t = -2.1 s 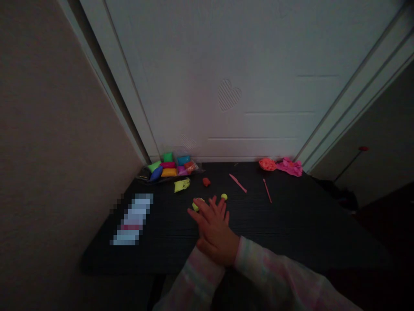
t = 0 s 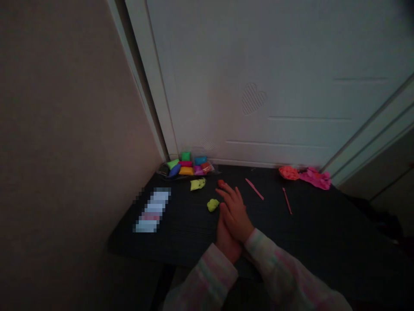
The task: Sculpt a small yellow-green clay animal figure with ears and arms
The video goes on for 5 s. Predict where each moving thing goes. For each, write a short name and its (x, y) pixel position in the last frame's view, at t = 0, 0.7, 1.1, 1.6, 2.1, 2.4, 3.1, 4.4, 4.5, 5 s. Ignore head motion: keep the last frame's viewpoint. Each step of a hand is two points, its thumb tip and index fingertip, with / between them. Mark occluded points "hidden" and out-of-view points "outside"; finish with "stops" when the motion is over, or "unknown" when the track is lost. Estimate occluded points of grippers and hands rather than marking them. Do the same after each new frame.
small yellow-green clay ear piece: hidden (228, 226) (233, 225) (238, 231) (238, 229) (238, 228) (237, 226) hidden hidden (236, 222)
left hand: (224, 207)/(234, 198) (218, 206)/(233, 202) (212, 204)/(229, 199) (201, 206)/(208, 203) (202, 206)/(210, 203) (202, 206)/(210, 204) (203, 206)/(211, 205) (204, 206)/(211, 205) stops
right hand: (221, 204)/(216, 191) (240, 206)/(236, 204) (232, 228)/(231, 225) (248, 250)/(235, 231) (250, 256)/(236, 232) (251, 258)/(236, 232) (249, 252)/(236, 227) (249, 253)/(235, 229) (249, 250)/(235, 225) (245, 240)/(234, 219)

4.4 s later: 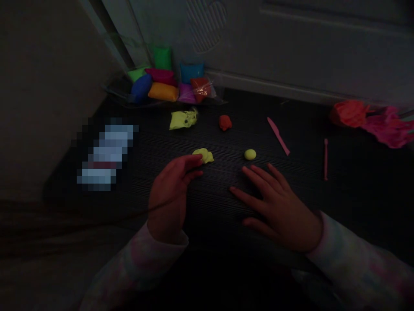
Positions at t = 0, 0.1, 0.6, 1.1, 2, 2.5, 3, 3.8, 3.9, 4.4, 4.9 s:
small yellow-green clay ear piece: hidden hidden (235, 183) (233, 190) (227, 193) (228, 191) (228, 190) (228, 191) (228, 191) (228, 201) (228, 201)
left hand: (183, 160)/(197, 159) (183, 161)/(197, 158) (188, 161)/(199, 159) (187, 161)/(198, 159) (188, 161)/(198, 159) (188, 161)/(198, 159) (188, 162)/(198, 159) (188, 161)/(198, 159) (190, 161)/(199, 160) (107, 147)/(93, 122) (113, 138)/(101, 113)
right hand: (244, 220)/(231, 191) (245, 218)/(233, 186) (243, 206)/(233, 178) (239, 218)/(226, 189) (246, 205)/(237, 178) (230, 226)/(222, 191) (231, 221)/(224, 187) (230, 226)/(218, 194) (231, 217)/(224, 185) (226, 227)/(214, 200) (228, 218)/(221, 188)

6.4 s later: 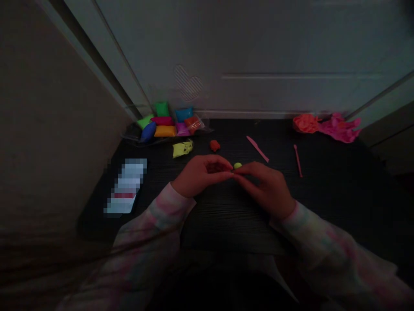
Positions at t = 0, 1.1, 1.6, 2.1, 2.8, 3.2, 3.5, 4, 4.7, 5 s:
small yellow-green clay ear piece: (234, 172) (239, 168) (238, 169) (231, 163) stops
left hand: (234, 177)/(233, 171) (240, 173)/(237, 170) (241, 175)/(240, 167) (233, 168)/(230, 159) (234, 169)/(232, 162) (236, 171)/(234, 164) (232, 170)/(233, 154) (231, 164)/(231, 160) (235, 168)/(234, 161) (235, 169)/(234, 156)
right hand: (236, 179)/(233, 176) (241, 172)/(239, 171) (241, 170)/(239, 172) (238, 171)/(239, 163) (238, 179)/(242, 165) stops

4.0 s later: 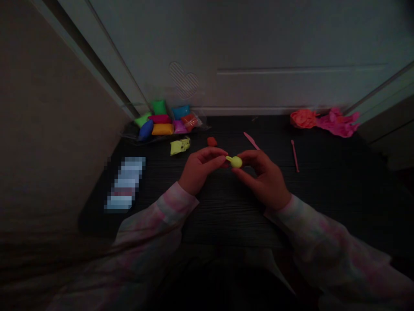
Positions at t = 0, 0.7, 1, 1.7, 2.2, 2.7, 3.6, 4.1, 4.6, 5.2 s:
yellow-green clay lump: hidden hidden hidden hidden hidden hidden (202, 170) (213, 168) (201, 156) (199, 167)
left hand: (226, 160)/(227, 156) (231, 164)/(230, 157) (231, 165)/(230, 152) (228, 162)/(228, 151) (225, 157)/(223, 148) (226, 159)/(224, 151) (207, 179)/(208, 170) (220, 169)/(220, 171) (206, 149)/(205, 153) (207, 171)/(209, 164)
right hand: (235, 173)/(237, 159) (235, 173)/(237, 159) (234, 172)/(237, 160) (234, 172)/(234, 162) (234, 172)/(235, 160) (234, 172)/(234, 162) (233, 167)/(234, 155) (221, 171)/(216, 165) (222, 187)/(222, 185) (221, 184)/(224, 179)

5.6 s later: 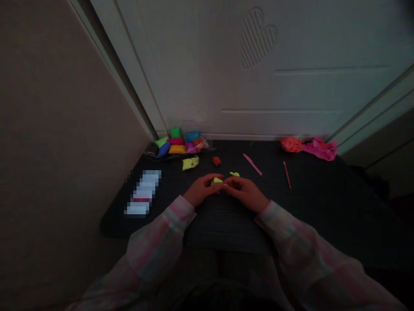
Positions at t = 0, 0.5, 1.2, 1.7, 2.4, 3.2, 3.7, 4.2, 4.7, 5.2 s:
yellow-green clay lump: (217, 181) (204, 176) (212, 179) (217, 180) (203, 176) stops
left hand: (223, 186)/(224, 179) (210, 177)/(210, 170) (217, 179)/(215, 175) (224, 185)/(223, 177) (208, 176)/(209, 173) (208, 177)/(210, 172) (210, 179)/(210, 174) (211, 180)/(211, 174) (211, 180)/(212, 175) (210, 177)/(211, 172)
right hand: (223, 188)/(222, 189) (231, 192)/(226, 188) (224, 192)/(230, 187) (223, 187)/(223, 183) (226, 196)/(225, 195) (221, 196)/(219, 189) (224, 191)/(220, 192) (222, 196)/(228, 194) (225, 189)/(222, 187) (222, 196)/(222, 193)

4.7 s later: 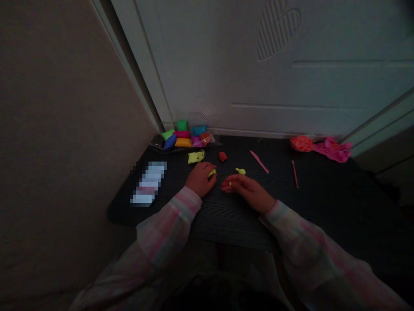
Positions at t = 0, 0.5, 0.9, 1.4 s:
left hand: (216, 175)/(218, 170) (215, 172)/(216, 167) (226, 180)/(227, 172) (230, 186)/(233, 179)
right hand: (230, 184)/(227, 183) (227, 192)/(227, 189) (229, 185)/(228, 181) (230, 182)/(229, 184)

